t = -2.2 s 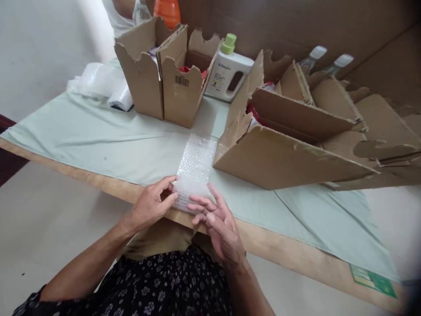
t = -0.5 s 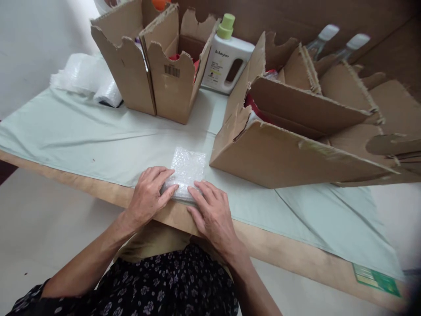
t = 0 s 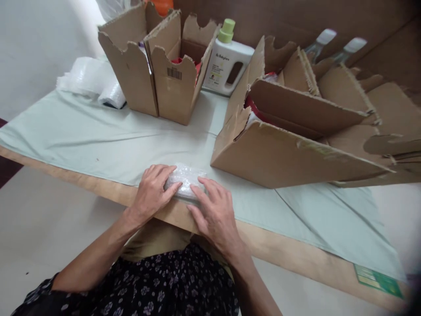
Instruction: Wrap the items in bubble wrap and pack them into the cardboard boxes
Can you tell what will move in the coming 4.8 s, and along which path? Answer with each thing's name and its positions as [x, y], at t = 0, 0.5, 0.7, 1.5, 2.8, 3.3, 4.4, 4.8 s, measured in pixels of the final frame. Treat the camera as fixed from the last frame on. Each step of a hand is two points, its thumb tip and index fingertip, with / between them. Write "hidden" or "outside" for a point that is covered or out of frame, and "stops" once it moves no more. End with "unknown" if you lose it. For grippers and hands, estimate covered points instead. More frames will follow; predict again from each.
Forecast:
bubble wrap sheet: [184, 182] [190, 202] [219, 229] [331, 105] [329, 127] [313, 145] [237, 127] [240, 130]
cardboard box with white and maroon pouch: [291, 142] [291, 142] [291, 142] [291, 142] [291, 142] [312, 164] [231, 139] [232, 134]
left hand: [178, 180]/[177, 169] [187, 207]/[188, 195] [203, 227]/[210, 221] [282, 145]/[287, 139] [271, 141]/[294, 93] [273, 189]/[256, 146] [196, 131]/[187, 109] [199, 154]/[197, 128]
right hand: [192, 201]/[188, 185] [201, 217]/[195, 204] [215, 256]/[222, 202] [321, 124]/[309, 117] outside/[369, 121] [344, 211]/[329, 197] [235, 215]/[230, 200] [225, 175]/[231, 168]

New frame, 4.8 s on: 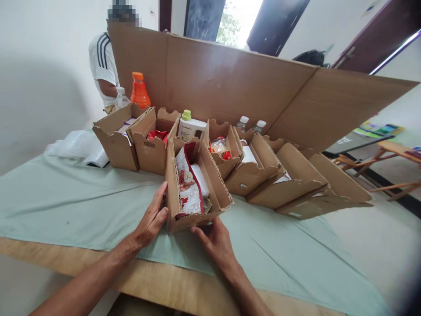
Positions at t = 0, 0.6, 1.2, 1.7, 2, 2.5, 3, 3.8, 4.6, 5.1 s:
bubble wrap sheet: [200, 181] [199, 177] [194, 149] [197, 144] stops
cardboard box with white and maroon pouch: [193, 186] [191, 178] [185, 154] [190, 144] stops
cardboard box with red snack bags: [153, 141] [153, 141] [153, 141] [153, 141] [153, 141] [153, 141] [153, 141] [135, 176] [174, 243] [222, 194]
left hand: [167, 206]/[167, 181] [167, 216]/[167, 182] [171, 200]/[162, 176] [176, 188]/[173, 174] [172, 185]/[171, 173] [173, 186]/[173, 174] [178, 193]/[180, 177] [99, 208]/[91, 195] [121, 236]/[132, 217] [185, 215]/[182, 203]
right hand: [194, 222]/[200, 214] [194, 218]/[197, 220] [193, 189]/[190, 188] [215, 178]/[216, 165] [216, 162]/[212, 159] [216, 157]/[218, 141] [197, 156]/[197, 155] [161, 198]/[154, 205] [192, 283]/[213, 232] [234, 223]/[235, 217]

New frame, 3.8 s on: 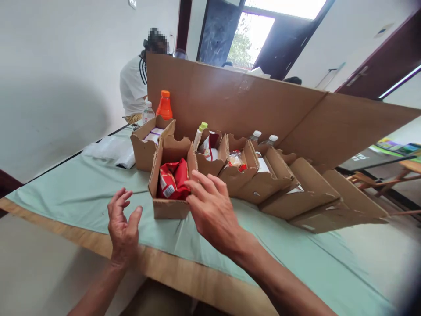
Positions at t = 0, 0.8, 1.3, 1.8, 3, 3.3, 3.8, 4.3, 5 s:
cardboard box with red snack bags: [172, 179] [201, 238] [239, 201] [237, 195] [246, 201] stops
left hand: [138, 203]/[132, 192] [155, 229]/[160, 214] [204, 218]/[200, 207] [201, 217]/[196, 213] [196, 216]/[196, 206] [198, 216]/[197, 208] [200, 216]/[200, 209] [203, 221]/[206, 201] [126, 165]/[128, 157]
right hand: [193, 199]/[186, 204] [214, 277]/[232, 234] [249, 231]/[249, 225] [246, 230]/[246, 230] [241, 231]/[240, 227] [244, 228]/[241, 222] [247, 230]/[243, 229] [251, 233]/[250, 233] [249, 233]/[249, 234]

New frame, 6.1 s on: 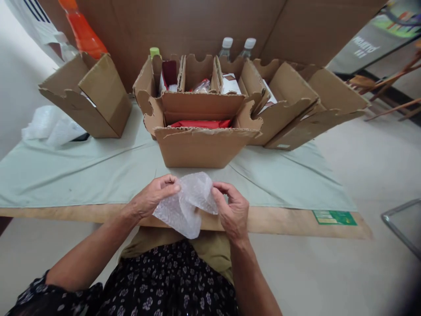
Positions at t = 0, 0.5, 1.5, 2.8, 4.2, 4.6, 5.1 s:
bubble wrap sheet: [188, 202] [193, 197] [196, 200] [195, 201] [188, 211] [187, 216] [188, 206]
left hand: [185, 189]/[178, 189] [169, 193]/[170, 193] [166, 169]/[166, 163] [167, 225]/[182, 210] [165, 187]/[166, 183] [178, 199]/[187, 192] [173, 233]/[184, 226]
right hand: [214, 188]/[211, 185] [231, 190]/[230, 176] [238, 187]/[239, 179] [228, 228]/[217, 221] [212, 215]/[213, 200] [200, 243]/[196, 224] [211, 248]/[209, 226]

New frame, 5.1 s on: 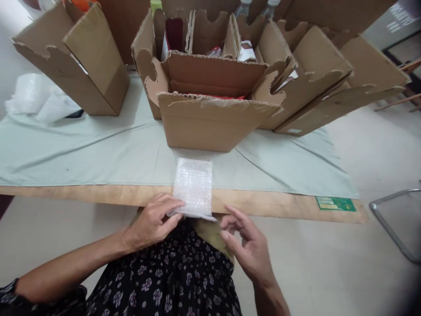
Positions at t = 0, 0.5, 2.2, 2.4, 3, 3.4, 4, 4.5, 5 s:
cardboard box with red snack bags: [210, 105] [210, 105] [210, 105] [210, 113] [211, 99] [207, 89] [229, 121] [216, 129] [82, 136]
bubble wrap sheet: [193, 189] [194, 185] hidden [180, 77] [177, 119] [173, 93] [188, 135] [169, 144] [97, 167]
left hand: [178, 215]/[190, 208] [183, 209]/[187, 192] [174, 116]/[174, 97] [166, 124]/[173, 118] [170, 124]/[174, 118] [165, 130]/[136, 75] [198, 163]/[188, 140] [171, 166]/[160, 147] [132, 199]/[96, 184]
right hand: [216, 229]/[215, 209] [201, 207]/[189, 199] unknown

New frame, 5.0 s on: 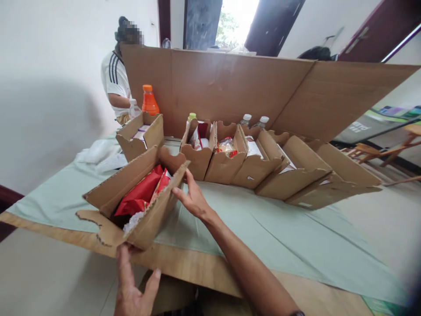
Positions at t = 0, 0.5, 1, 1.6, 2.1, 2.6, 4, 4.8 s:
cardboard box with red snack bags: [139, 197] [146, 179] [156, 162] [169, 145] stops
bubble wrap sheet: [135, 222] [152, 200] [160, 176] hidden hidden hidden hidden hidden
cardboard box with white and purple cartons: [141, 136] [141, 136] [141, 136] [141, 136] [134, 163] [148, 194] [228, 183] [228, 183]
bubble wrap sheet: hidden hidden hidden hidden hidden hidden [100, 170] [222, 265]
left hand: [151, 262]/[124, 238] [157, 244]/[143, 218] [159, 212]/[152, 189] [139, 160]/[136, 142] [134, 176]/[131, 179] [100, 173]/[89, 158] [88, 157]/[86, 158] [195, 255]/[193, 255]
right hand: [172, 189]/[179, 167] [171, 178]/[172, 165] [181, 181]/[178, 176] [181, 181]/[179, 177] [184, 178]/[182, 175] [192, 186]/[188, 184] [253, 213]/[251, 211] [255, 250]/[250, 246]

